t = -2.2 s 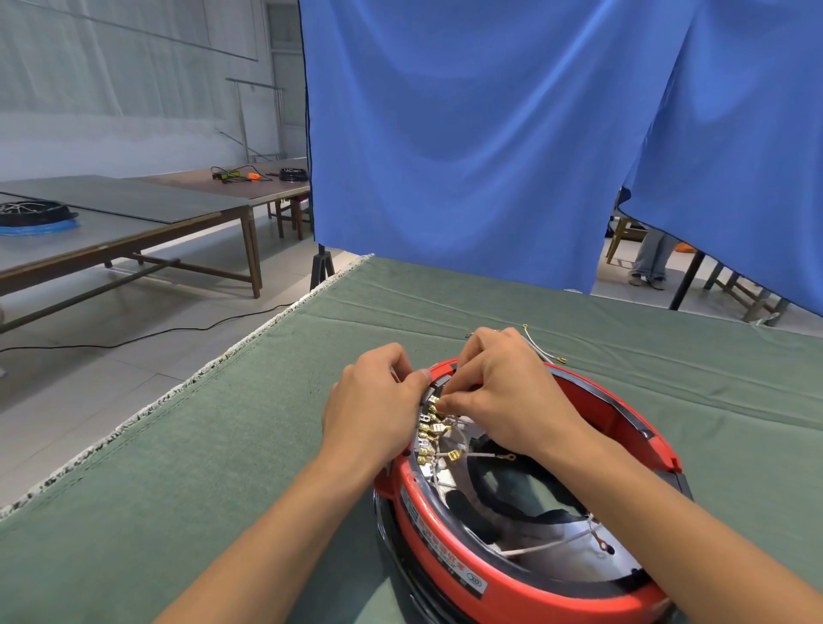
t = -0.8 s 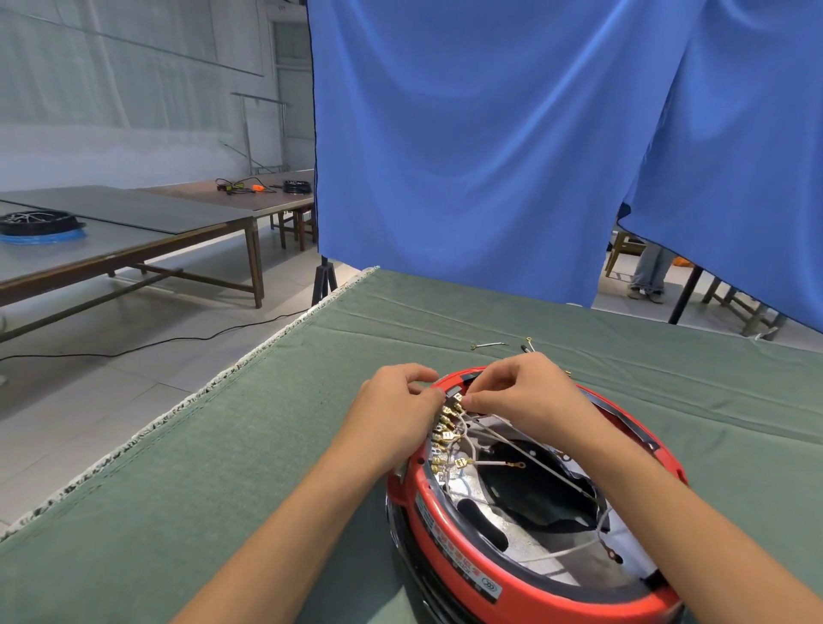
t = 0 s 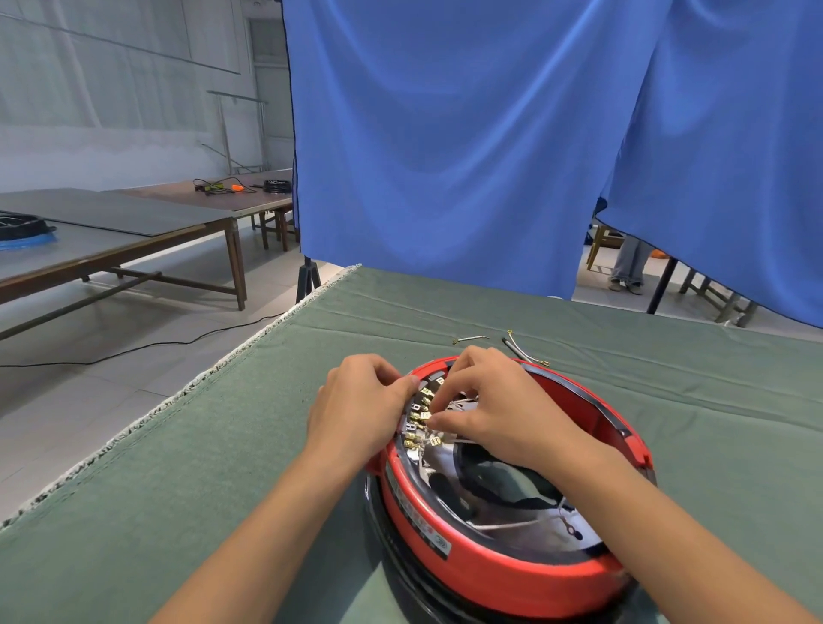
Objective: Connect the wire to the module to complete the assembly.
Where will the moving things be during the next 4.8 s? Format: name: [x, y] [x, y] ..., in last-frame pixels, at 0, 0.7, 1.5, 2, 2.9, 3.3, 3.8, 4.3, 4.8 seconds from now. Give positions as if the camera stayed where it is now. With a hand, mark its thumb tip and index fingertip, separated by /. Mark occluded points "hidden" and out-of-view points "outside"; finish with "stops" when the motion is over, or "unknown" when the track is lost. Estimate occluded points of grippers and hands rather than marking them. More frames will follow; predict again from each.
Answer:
white wire with brass terminals: [450, 440] [444, 436] [443, 436] [438, 432] [437, 430] [435, 429] [432, 424] [429, 422] [427, 419]
left hand: [417, 371]/[406, 387] [416, 369]/[406, 386] [412, 368]/[380, 401] [411, 366]/[390, 409] [410, 364]/[388, 412] [408, 362]/[384, 411] [404, 361]/[383, 405] [404, 363]/[383, 403] [402, 367]/[381, 410]
right hand: [416, 420]/[422, 412] [419, 407]/[426, 410] [419, 406]/[423, 408] [415, 406]/[423, 408] [414, 403]/[418, 403] [411, 397]/[416, 400] [406, 392]/[412, 399] stops

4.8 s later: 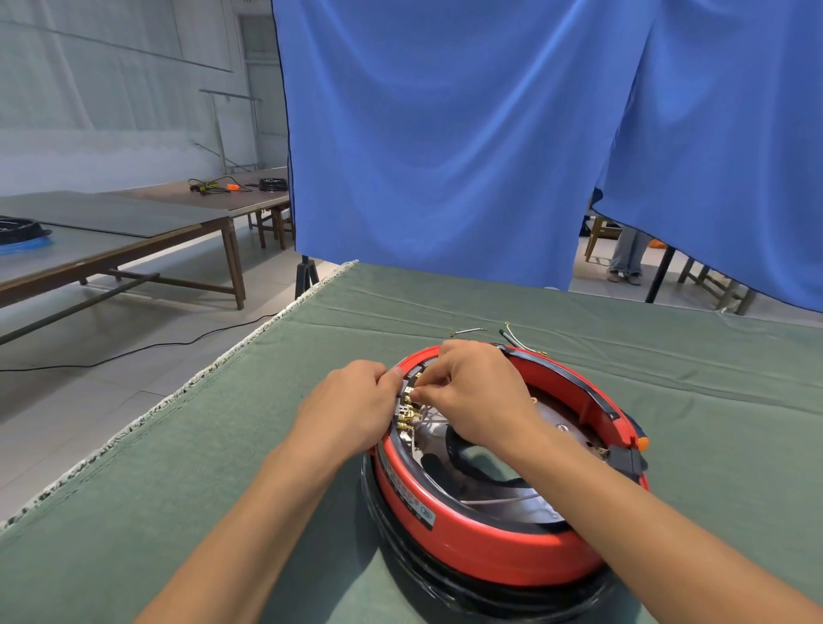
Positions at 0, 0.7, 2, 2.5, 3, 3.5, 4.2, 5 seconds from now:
right hand: [407, 382]/[407, 387] [411, 381]/[416, 388] [423, 401]/[428, 401] [424, 403]/[430, 403] [423, 400]/[427, 402] [420, 390]/[423, 391] [422, 396]/[421, 395] [416, 385]/[415, 387]

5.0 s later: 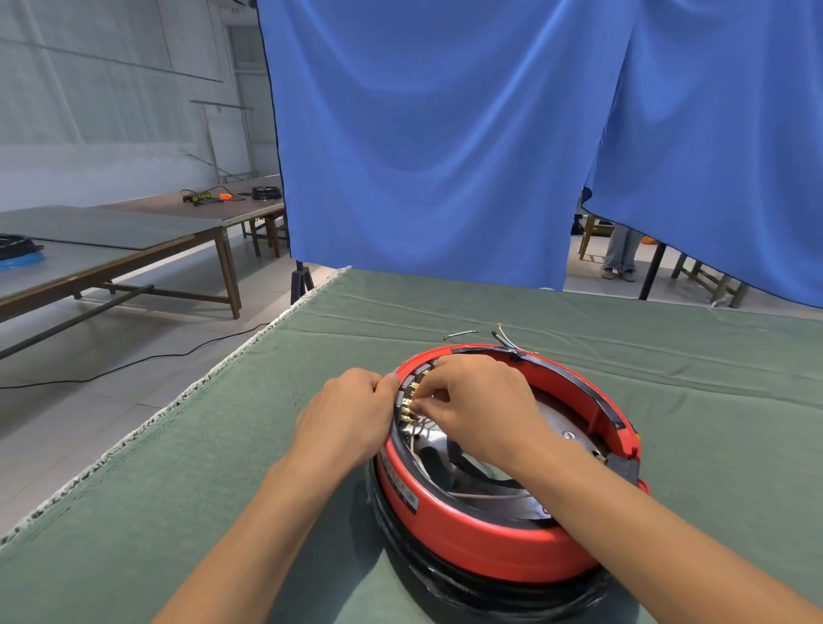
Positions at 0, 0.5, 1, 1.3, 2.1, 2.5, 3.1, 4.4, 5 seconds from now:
round red and black appliance housing: [504, 473] [507, 474] [574, 501] [574, 489] [567, 484] [578, 478] [582, 492] stops
white wire with brass terminals: [422, 417] [517, 438] [517, 438] [517, 438] [517, 438] [517, 438] [517, 438] [517, 438] hidden
short white wire with brass terminals: [460, 333] [460, 333] [460, 333] [460, 333] [452, 306] [518, 321] [533, 341] [607, 372] [628, 397]
left hand: [396, 363]/[369, 413] [406, 371]/[401, 362] [464, 368]/[475, 386] [437, 346]/[434, 345] [441, 323]/[447, 329] [514, 322]/[517, 331] [516, 339]/[528, 331] [597, 367]/[608, 388] [626, 392]/[646, 418]
right hand: [406, 390]/[406, 392] [455, 348]/[449, 356] [527, 365]/[537, 353] [536, 355]/[539, 362] [546, 347]/[545, 361] [597, 314]/[569, 335] [542, 349]/[541, 373] [638, 352]/[637, 361] [623, 389]/[636, 408]

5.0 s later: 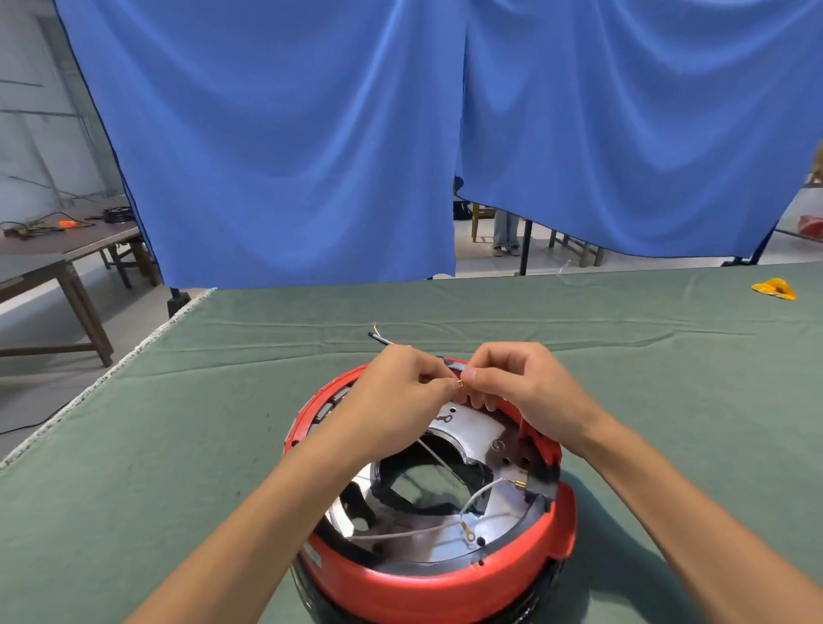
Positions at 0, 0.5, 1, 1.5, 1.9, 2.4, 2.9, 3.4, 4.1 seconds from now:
round red and black appliance housing: [430, 491] [430, 491] [427, 492] [344, 470] [330, 476] stops
short white wire with brass terminals: [457, 381] [437, 391] [425, 383] [388, 363] [391, 398] [400, 406] stops
left hand: [458, 376]/[472, 398] [456, 388]/[455, 381] [443, 376]/[443, 381] [401, 366]/[402, 381] [394, 386]/[397, 399] [404, 399]/[407, 413] stops
right hand: [456, 373]/[465, 390] [453, 377]/[459, 394] [501, 400]/[499, 396] [380, 358]/[374, 356] [415, 374]/[408, 370] [423, 363]/[408, 377] stops

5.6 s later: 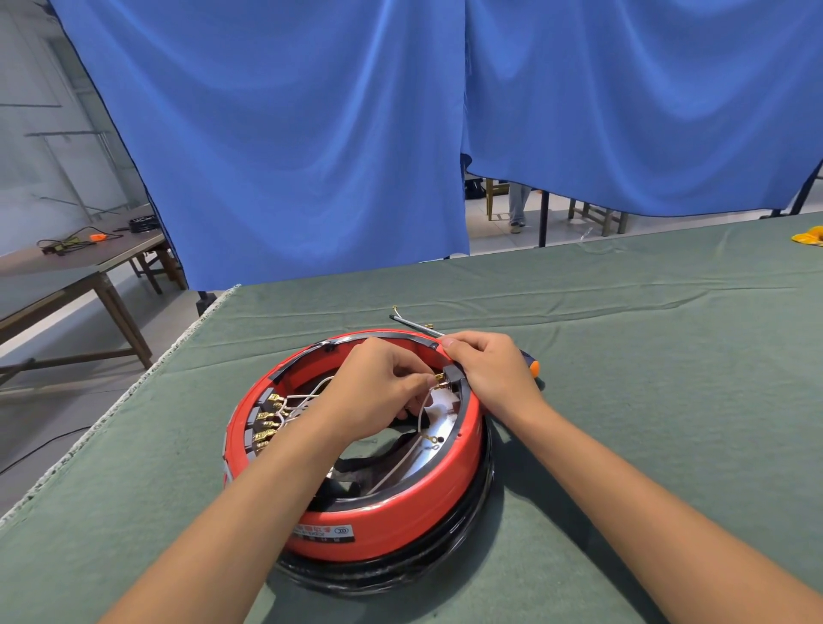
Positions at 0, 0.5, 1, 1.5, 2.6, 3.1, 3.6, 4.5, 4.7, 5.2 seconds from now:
round red and black appliance housing: [360, 455] [360, 455] [362, 454] [366, 453] [429, 421] [431, 417] [420, 434] [421, 446] stops
short white wire with brass terminals: [431, 380] [434, 381] [439, 377] [441, 374] [452, 368] stops
white wire with ring terminal: [413, 323] [413, 323] [413, 323] [413, 323] [431, 329] [418, 309] [399, 278] [475, 335] [466, 325] [454, 317]
left hand: [427, 375]/[433, 391] [434, 372]/[440, 386] [432, 372]/[431, 393] [439, 361]/[433, 382] [431, 326]/[422, 318] [427, 313]/[429, 312] [431, 270]/[431, 273] [473, 339]/[488, 339] [455, 334]/[477, 326] [450, 316]/[469, 319]
right hand: [444, 336]/[432, 356] [444, 335]/[435, 356] [444, 334]/[433, 354] [443, 333]/[434, 353] [443, 330]/[455, 344] [443, 327]/[455, 345] [457, 317]/[465, 336] [498, 328]/[492, 331] [492, 327]/[479, 331] [468, 311]/[467, 316]

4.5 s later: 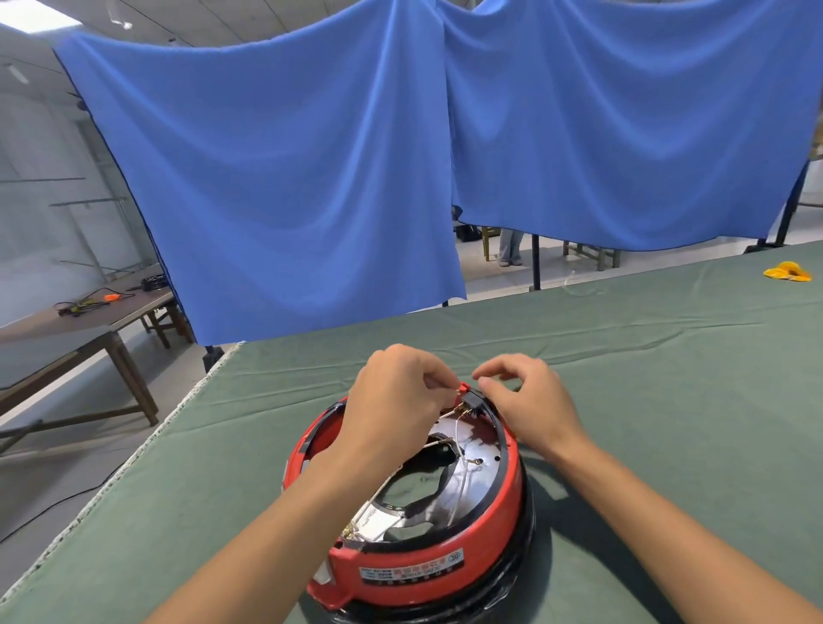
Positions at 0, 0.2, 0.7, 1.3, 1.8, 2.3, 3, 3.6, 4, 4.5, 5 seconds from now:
round red and black appliance housing: [409, 499] [410, 498] [410, 498] [405, 491] [402, 495] [403, 497] [403, 496] [393, 503] stops
white wire with ring terminal: [450, 391] [441, 382] [429, 375] [446, 417] [450, 439] [442, 462] [442, 465] [431, 497] [431, 500] [434, 502] [424, 499]
left hand: [451, 393]/[464, 394] [434, 390]/[452, 382] [428, 373]/[446, 375] [448, 409]/[458, 428] [458, 407]/[465, 420] [457, 407]/[465, 424] [450, 402]/[452, 408] [446, 407]/[444, 416] [442, 409]/[443, 418] [457, 407]/[445, 414] [442, 411]/[443, 417]
right hand: [478, 379]/[472, 383] [468, 381]/[456, 386] [445, 368]/[443, 373] [475, 380]/[462, 385] [479, 382]/[460, 388] [479, 381]/[463, 387] [481, 382]/[461, 389] [480, 386]/[460, 390] [481, 385]/[461, 388] [478, 389]/[458, 395] [479, 389]/[458, 394]

